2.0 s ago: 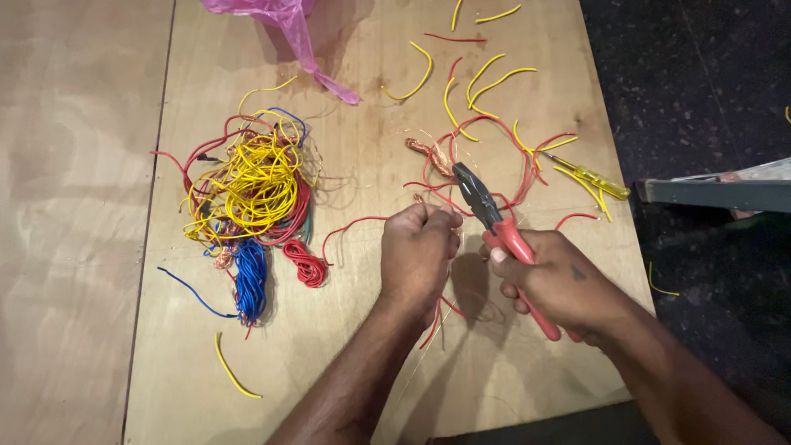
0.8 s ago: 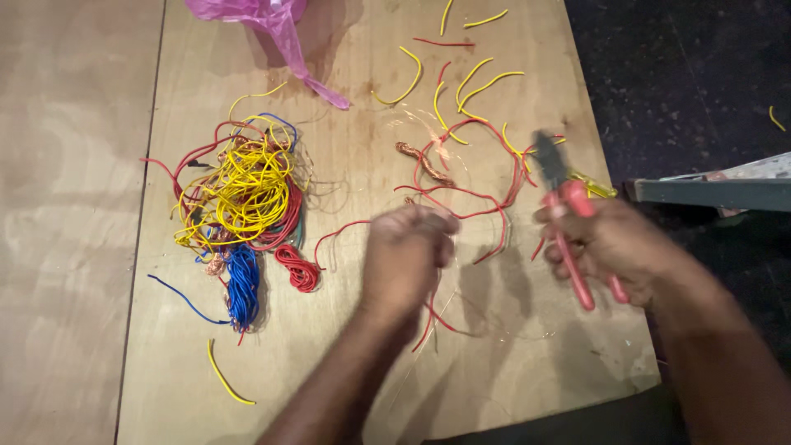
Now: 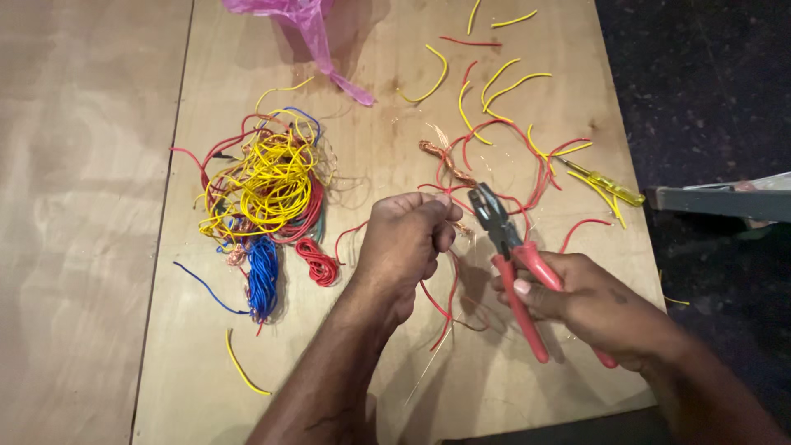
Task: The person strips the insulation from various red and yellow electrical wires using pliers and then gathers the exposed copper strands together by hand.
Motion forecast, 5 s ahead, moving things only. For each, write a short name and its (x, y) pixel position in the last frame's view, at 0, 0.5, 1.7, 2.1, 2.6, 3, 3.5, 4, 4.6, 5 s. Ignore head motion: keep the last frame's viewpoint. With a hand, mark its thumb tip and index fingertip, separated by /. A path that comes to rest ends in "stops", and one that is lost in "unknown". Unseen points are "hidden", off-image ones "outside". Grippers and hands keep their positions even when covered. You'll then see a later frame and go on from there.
red-handled pliers: (517, 256) (541, 221) (568, 232) (507, 256) (506, 252) (504, 251) (504, 254) (499, 259) stops
red wire with exposed copper strands: (449, 200) (418, 182) (405, 184) (458, 204) (458, 204) (460, 209) (457, 206) stops
left hand: (443, 205)/(455, 219) (412, 183)/(427, 191) (401, 180)/(414, 187) (452, 207)/(466, 216) (451, 208)/(463, 219) (455, 214)/(469, 226) (458, 211)/(460, 218) (452, 210)/(458, 219) stops
right hand: (514, 285)/(498, 274) (523, 248)/(513, 235) (536, 257)/(542, 239) (502, 282)/(492, 282) (497, 279)/(487, 264) (494, 277)/(485, 260) (496, 279)/(491, 255) (488, 285)/(480, 269) stops

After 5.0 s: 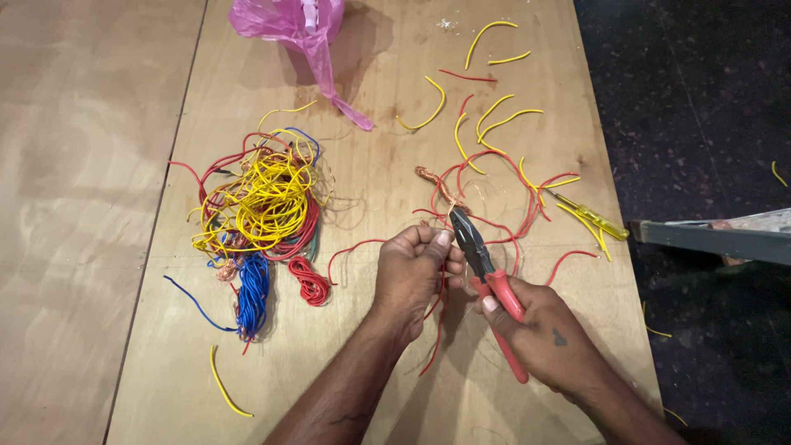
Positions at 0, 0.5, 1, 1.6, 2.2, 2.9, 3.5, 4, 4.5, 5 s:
red-handled pliers: (489, 281) (489, 283) (491, 283) (504, 272) (509, 275) (481, 284) (495, 272) (496, 274) (500, 274) (507, 272)
red wire with exposed copper strands: (447, 229) (449, 232) (453, 238) (460, 245) (458, 241) (454, 251) (469, 251) stops
left hand: (446, 233)/(451, 241) (449, 236)/(451, 246) (454, 241)/(454, 250) (464, 249)/(461, 257) (460, 245)/(460, 253) (460, 254)/(454, 270) (471, 254)/(482, 274) (475, 258)/(485, 282) stops
right hand: (479, 307)/(473, 292) (481, 309)/(475, 291) (480, 302)/(460, 278) (503, 295)/(498, 277) (503, 305)/(496, 290) (468, 294)/(458, 304) (483, 285)/(474, 299) (483, 287)/(474, 295) (485, 286)/(477, 295) (494, 283)/(485, 287)

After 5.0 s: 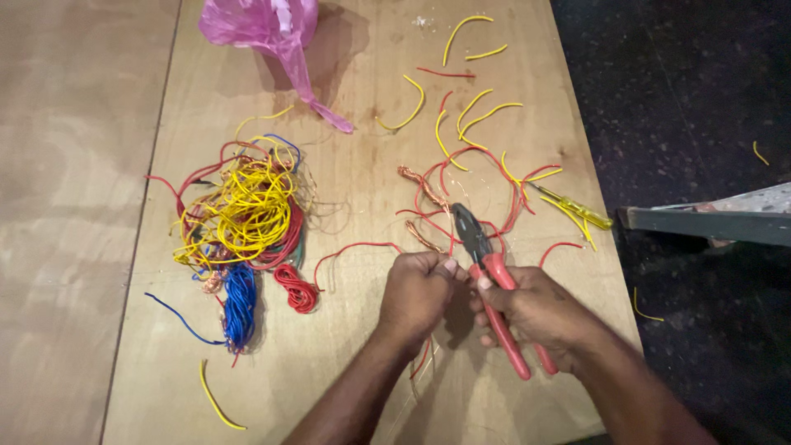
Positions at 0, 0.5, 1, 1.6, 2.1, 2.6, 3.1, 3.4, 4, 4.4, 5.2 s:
red-handled pliers: (489, 269) (507, 262) (498, 269) (498, 266) (494, 267) (494, 270) (491, 272) (491, 273) (484, 280) (476, 277) (528, 239)
red wire with exposed copper strands: (451, 256) (450, 255) (447, 251) (440, 247) (443, 247) (441, 245) (442, 247) (442, 248) (441, 247) (445, 239) (455, 245)
left hand: (455, 262)/(463, 283) (451, 259)/(461, 279) (447, 257)/(458, 275) (441, 253)/(453, 269) (444, 253)/(456, 269) (442, 251)/(455, 265) (443, 254)/(455, 268) (444, 254)/(456, 268) (441, 254)/(455, 268) (447, 244)/(462, 260) (456, 252)/(474, 268)
right hand: (477, 281)/(469, 285) (497, 276)/(487, 283) (488, 294)/(483, 288) (484, 290)/(480, 284) (484, 288)/(476, 281) (482, 294)/(477, 293) (480, 295)/(474, 294) (479, 297)/(479, 303) (472, 303)/(463, 296) (459, 288)/(454, 303) (508, 262)/(506, 253)

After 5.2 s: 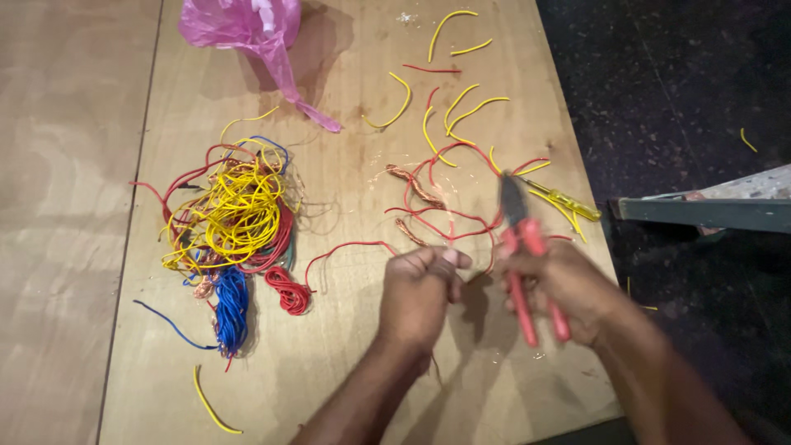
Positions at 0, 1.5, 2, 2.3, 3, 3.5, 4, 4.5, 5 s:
red-handled pliers: (524, 239) (489, 254) (489, 253) (489, 255) (514, 231) (632, 197) (553, 278) (488, 299) (494, 288)
red wire with exposed copper strands: (451, 246) (439, 238) (446, 242) (446, 242) (472, 253) (445, 224) (336, 180) (382, 186) (405, 202)
left hand: (453, 253)/(470, 268) (437, 243)/(452, 259) (447, 248)/(460, 266) (445, 247)/(459, 266) (470, 258)/(474, 273) (440, 228)/(449, 248) (332, 187)/(354, 196) (379, 190)/(398, 204) (404, 207)/(423, 222)
right hand: (505, 262)/(503, 253) (496, 296)/(487, 288) (498, 291)/(489, 285) (495, 290)/(491, 291) (524, 228)/(512, 242) (626, 177)/(611, 191) (591, 268)/(555, 274) (497, 298)/(512, 325) (511, 293)/(532, 317)

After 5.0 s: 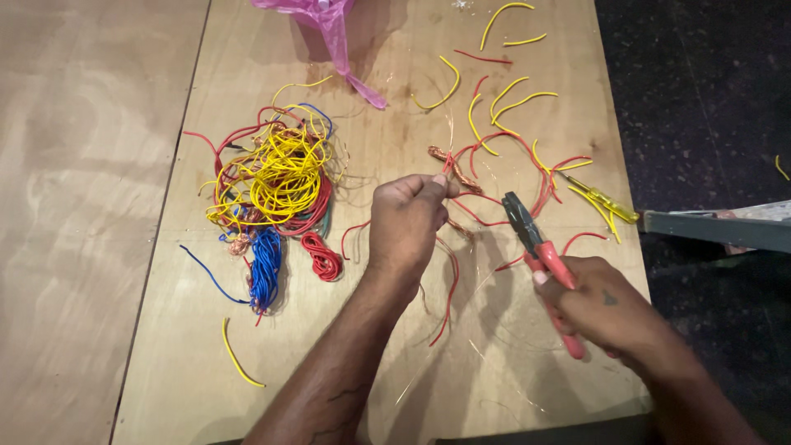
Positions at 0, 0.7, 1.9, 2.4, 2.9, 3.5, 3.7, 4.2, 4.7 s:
red-handled pliers: (541, 257) (585, 246) (551, 310) stops
red wire with exposed copper strands: (442, 174) (435, 177) (423, 231) (430, 229) (419, 204) (418, 172) (424, 168) (391, 179) (369, 179)
long wavy red insulation piece: (439, 240) (439, 240) (439, 240) (420, 218) (409, 200) (407, 167) (426, 159) (385, 175) (363, 175)
bent red insulation piece: (499, 203) (499, 203) (507, 218) (480, 217) (538, 202) (557, 186) (589, 216) stops
long curved red insulation piece: (524, 142) (524, 142) (524, 142) (524, 142) (524, 142) (524, 142) (524, 142) (524, 142) (545, 161)
left hand: (442, 179)/(458, 197) (435, 180)/(451, 198) (422, 226)/(423, 246) (440, 236)/(442, 243) (426, 208)/(425, 229) (424, 181)/(414, 210) (435, 176)/(433, 204) (397, 188)/(379, 202) (372, 180)/(359, 197)
right hand: (535, 277)/(552, 302) (575, 272)/(573, 269) (511, 223)/(510, 213) (479, 220)/(482, 216) (542, 214)/(539, 211) (554, 164)/(559, 145) (454, 222)/(454, 201) (551, 200)/(578, 209) (556, 178)/(561, 189)

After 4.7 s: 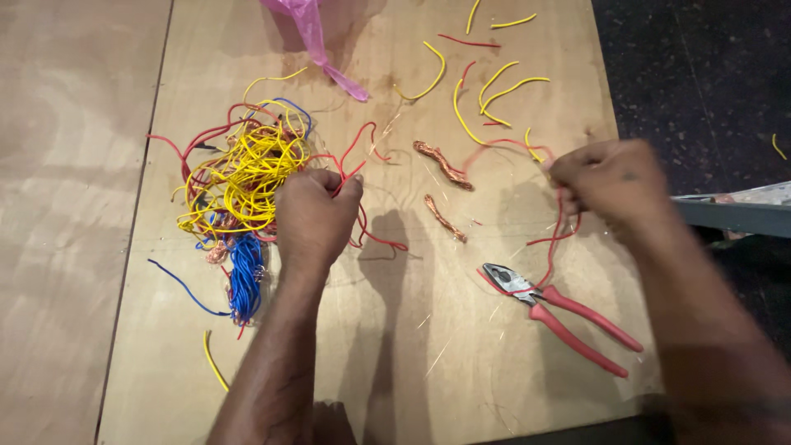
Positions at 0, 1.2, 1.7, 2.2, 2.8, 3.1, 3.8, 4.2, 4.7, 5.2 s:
red wire with exposed copper strands: (352, 174) (322, 139) (267, 119) (313, 126) (422, 267) (408, 263) (316, 189) (320, 196) (368, 163) (370, 167)
long wavy red insulation piece: (344, 173) (398, 168) stops
long curved red insulation piece: (538, 148) (572, 73) (395, 208) (416, 199) (416, 199) (447, 210) (393, 188) (391, 198) stops
small twisted copper bundle: (445, 219) (445, 219) (445, 219) (445, 219) (445, 219) (445, 219) (416, 193) (408, 199) stops
left hand: (356, 175)/(343, 193) (312, 145)/(307, 155) (254, 122)/(248, 136) (296, 125)/(289, 137) (435, 258)/(415, 276) (419, 259)/(413, 266) (357, 223)/(335, 218) (353, 214)/(352, 212) (367, 165)/(348, 172) (367, 168)/(348, 175)
right hand: (549, 166)/(555, 177) (585, 134)/(583, 119) (395, 168)/(393, 175) (448, 224)/(456, 208) (434, 279)/(449, 272) (432, 274)/(443, 271) (563, 271)/(600, 297) (451, 333)/(493, 335) (509, 409)/(521, 361) (456, 318)/(481, 311)

